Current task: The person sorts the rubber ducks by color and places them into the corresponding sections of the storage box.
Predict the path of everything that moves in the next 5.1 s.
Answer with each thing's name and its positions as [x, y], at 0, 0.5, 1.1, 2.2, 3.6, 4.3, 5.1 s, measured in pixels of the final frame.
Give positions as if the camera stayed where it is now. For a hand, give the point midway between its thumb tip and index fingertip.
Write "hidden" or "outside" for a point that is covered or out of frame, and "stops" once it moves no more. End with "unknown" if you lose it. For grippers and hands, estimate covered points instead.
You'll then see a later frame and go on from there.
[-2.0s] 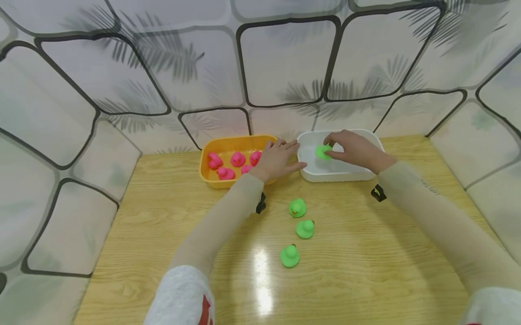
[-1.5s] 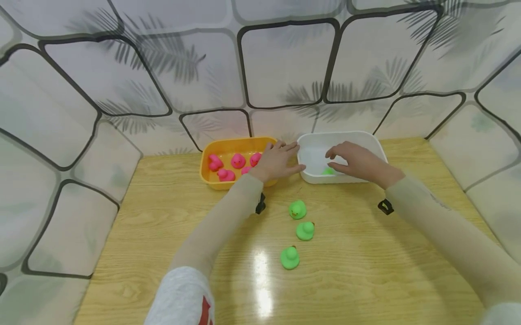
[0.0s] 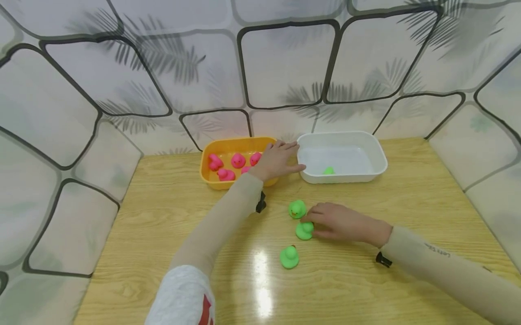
green rubber duck: [304, 231] [307, 232] [317, 227] [338, 183] [350, 164] [365, 169] [365, 169]
right hand: [306, 228] [310, 230] [320, 225] [343, 183] [352, 156] [348, 172] [332, 193]

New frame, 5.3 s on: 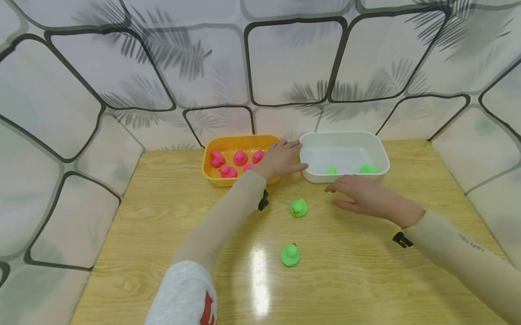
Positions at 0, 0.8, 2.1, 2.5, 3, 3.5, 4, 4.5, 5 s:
green rubber duck: [290, 255] [290, 255] [290, 256] [294, 256] [307, 249] [324, 234] [339, 211] [352, 185] [356, 162]
right hand: [330, 198] [310, 219] [290, 256] [295, 254] [308, 248] [326, 233] [341, 211] [355, 186] [358, 163]

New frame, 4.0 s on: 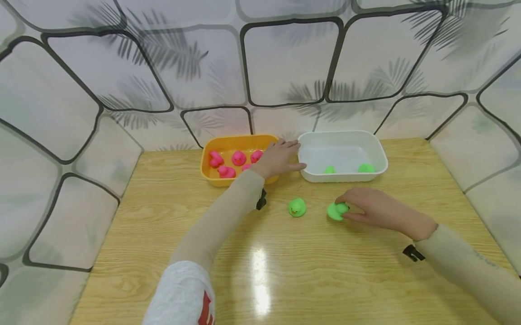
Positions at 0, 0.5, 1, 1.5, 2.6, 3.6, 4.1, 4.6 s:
green rubber duck: [337, 211] [350, 184] [354, 161] [353, 153] stops
right hand: [339, 211] [353, 186] [356, 163] [354, 154] [334, 180] [302, 205] [297, 210] [301, 212]

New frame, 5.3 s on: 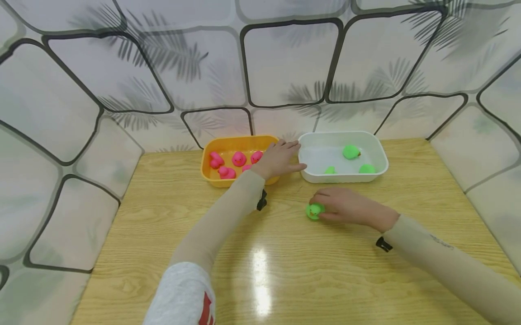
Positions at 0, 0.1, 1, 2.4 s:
green rubber duck: [315, 211] [317, 210] [335, 185] [327, 162]
right hand: [314, 211] [316, 210] [336, 185] [333, 152]

